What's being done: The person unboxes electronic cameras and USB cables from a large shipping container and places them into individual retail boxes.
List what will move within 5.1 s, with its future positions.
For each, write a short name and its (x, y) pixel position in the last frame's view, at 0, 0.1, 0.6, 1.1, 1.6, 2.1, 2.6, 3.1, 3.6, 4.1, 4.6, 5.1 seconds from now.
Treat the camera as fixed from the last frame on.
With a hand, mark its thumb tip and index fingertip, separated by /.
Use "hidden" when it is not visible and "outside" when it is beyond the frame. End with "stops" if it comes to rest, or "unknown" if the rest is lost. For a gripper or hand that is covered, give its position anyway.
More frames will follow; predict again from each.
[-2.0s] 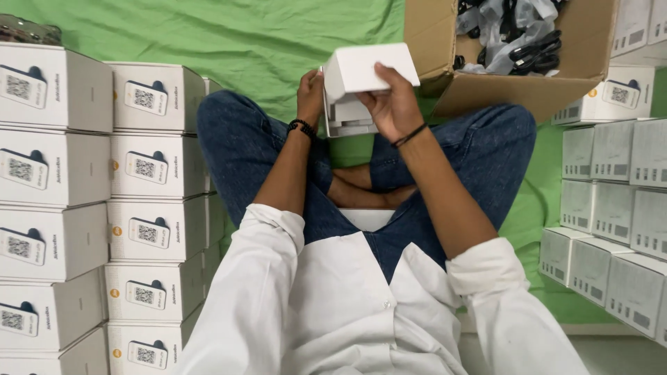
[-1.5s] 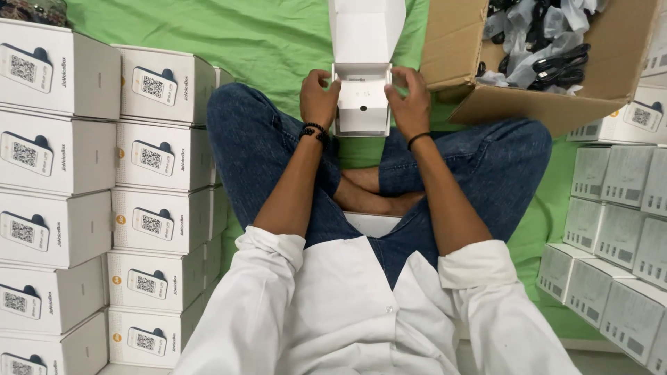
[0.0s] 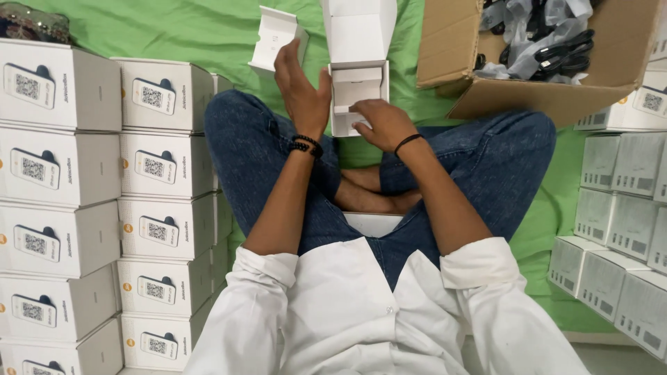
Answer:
white retail box: (359, 92) (357, 82) (357, 82) (357, 82) (357, 82) (357, 82) (357, 82) (357, 82) (357, 82) (357, 82) (350, 75) (356, 74)
coiled black USB cable: hidden hidden hidden (527, 42) (386, 50) (349, 85) stops
small device in translucent bag: hidden hidden hidden hidden hidden hidden hidden outside (382, 51) (357, 104) (351, 98) (356, 88)
left hand: (322, 71)/(293, 40) (355, 73)/(334, 38) (482, 106)/(504, 60) (469, 117)/(496, 64) (425, 139)/(428, 113) (410, 119)/(412, 88) (465, 90)/(481, 63) (477, 92)/(489, 45) (378, 35)/(372, 23) (361, 84)/(358, 78) (331, 86)/(337, 72) (335, 98)/(337, 66)
right hand: (355, 124)/(354, 109) (382, 99)/(382, 85) (535, 52)/(546, 36) (535, 52)/(541, 38) (393, 52)/(388, 30) (405, 49)/(403, 36) (502, 68)/(487, 56) (519, 16)/(533, 1) (396, 76)/(397, 63) (358, 120)/(365, 83) (352, 101)/(355, 108) (359, 85)/(359, 91)

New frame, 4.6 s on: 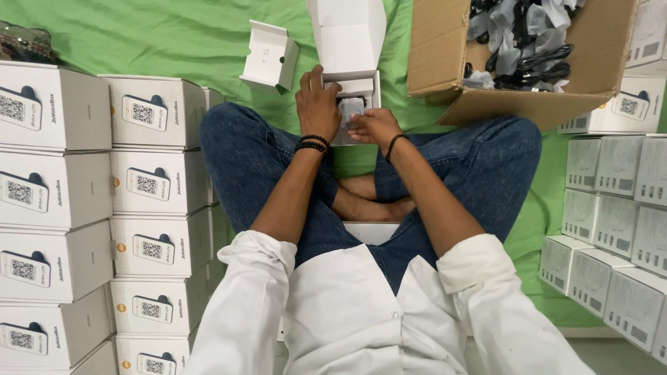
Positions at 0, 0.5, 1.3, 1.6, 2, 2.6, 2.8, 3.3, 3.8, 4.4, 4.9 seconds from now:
white retail box: (351, 92) (356, 89) (359, 99) (361, 98) stops
white cardboard insert: (270, 56) (270, 56) (270, 56) (270, 63) (276, 50) (364, 101) (362, 103) (369, 101) (374, 101) (371, 99) (363, 98)
left hand: (332, 101)/(337, 88) (335, 112)/(336, 82) (316, 91)/(301, 67) (284, 91)/(256, 88) (273, 81)/(251, 70) (329, 108)/(336, 96) (327, 112)/(333, 102) (373, 118)/(375, 105) (381, 121)/(378, 116) (376, 114)/(378, 113) (376, 124)/(385, 97)
right hand: (352, 116)/(354, 122) (357, 98)/(357, 104) (364, 114)/(365, 93) (300, 53)/(293, 24) (301, 48)/(297, 23) (391, 118)/(396, 98) (388, 121)/(391, 98) (385, 130)/(398, 98) (389, 136)/(395, 105) stops

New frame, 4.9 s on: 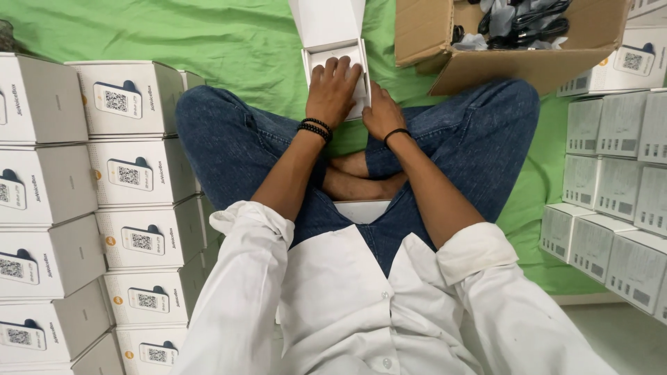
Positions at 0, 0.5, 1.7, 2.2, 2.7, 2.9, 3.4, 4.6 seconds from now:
white retail box: (336, 68) (335, 68) (337, 67) (331, 60) (333, 70) (334, 80) (338, 79) (355, 94)
left hand: (350, 98)/(356, 68) (346, 85)/(355, 55) (336, 87)/(343, 76) (285, 1)/(295, 9) (265, 26)/(292, 31) (307, 55)/(298, 46) (317, 72)/(303, 68) (327, 67)/(323, 71)
right hand: (368, 109)/(371, 78) (366, 110)/(369, 82) (365, 110)/(369, 88) outside (392, 10)/(364, 22) (368, 48)/(364, 43) (358, 69)/(371, 58) (382, 67)/(384, 57)

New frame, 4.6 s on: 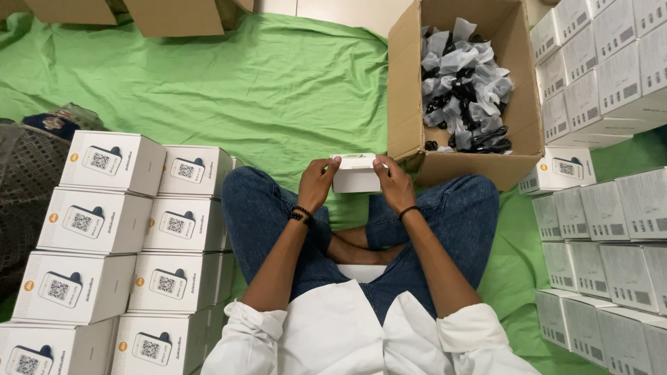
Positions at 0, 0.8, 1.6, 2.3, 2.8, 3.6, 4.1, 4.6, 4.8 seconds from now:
white retail box: (356, 173) (356, 162) (347, 161) (157, 217) outside outside stops
left hand: (338, 160)/(334, 164) (343, 169)/(328, 155) (328, 160)/(321, 155) (187, 246)/(142, 223) (86, 320)/(67, 312) (236, 231)/(224, 216) (556, 217)/(561, 194) outside outside
right hand: (376, 161)/(378, 157) (368, 171)/(382, 151) (370, 159)/(372, 159) (211, 198)/(197, 175) outside/(99, 373) (291, 197)/(281, 189) (655, 247)/(651, 240) outside outside

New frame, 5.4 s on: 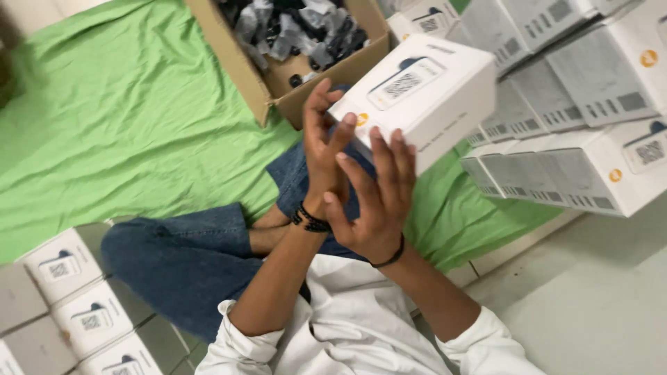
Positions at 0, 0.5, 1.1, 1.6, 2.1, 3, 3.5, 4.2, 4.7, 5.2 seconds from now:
white retail box: (417, 99) (237, 162) (241, 158) (227, 158) (238, 153) (235, 144) (210, 142) (226, 140) (215, 150) (232, 147)
white cardboard insert: hidden hidden hidden hidden hidden hidden hidden (245, 138) (169, 171) (190, 184)
left hand: (350, 119)/(329, 85) (222, 169)/(192, 157) (221, 157)/(205, 151) (205, 160)/(206, 156) (199, 160)/(192, 159) (236, 163)/(208, 153) (240, 174)/(210, 160) (229, 167)/(212, 153) (171, 188)/(132, 196) (248, 166)/(248, 159)
right hand: (332, 190)/(349, 152) (247, 198)/(241, 187) (257, 137)/(263, 138) (250, 141)/(251, 139) (263, 144)/(274, 135) (245, 146)/(242, 140) (185, 116)/(180, 109) (248, 131)/(248, 117) (190, 174)/(176, 153) (277, 159)/(266, 156)

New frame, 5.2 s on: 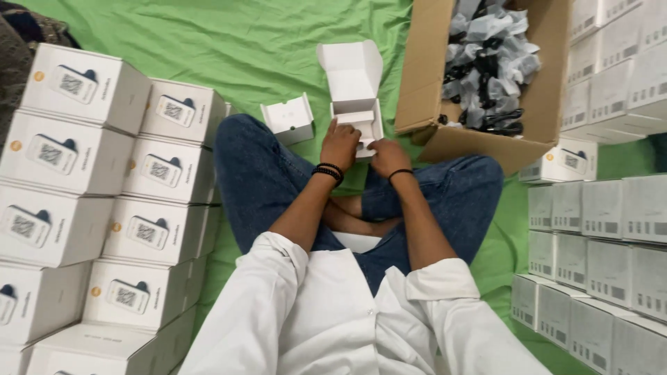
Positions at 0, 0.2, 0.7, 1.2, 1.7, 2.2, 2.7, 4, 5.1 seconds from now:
white retail box: (356, 119) (360, 120) (361, 124) (367, 121) (376, 117) stops
coiled black USB cable: hidden hidden hidden hidden hidden (479, 96) (486, 95) (358, 126) (358, 126)
small device in translucent bag: hidden hidden hidden hidden hidden hidden hidden (474, 83) (422, 99)
left hand: (354, 141)/(357, 136) (353, 142)/(352, 142) (352, 132)/(351, 133) (383, 133)/(380, 127) (473, 121)/(473, 108) (462, 122)/(456, 117) (463, 125)/(463, 120) (460, 139)/(456, 112) (418, 96)/(416, 102)
right hand: (377, 153)/(369, 145) (369, 171)/(366, 160) (370, 175)/(364, 161) (427, 128)/(428, 121) (476, 124)/(477, 128) (473, 110)/(477, 101) (486, 93)/(488, 89) (463, 98)/(467, 84) (420, 134)/(432, 127)

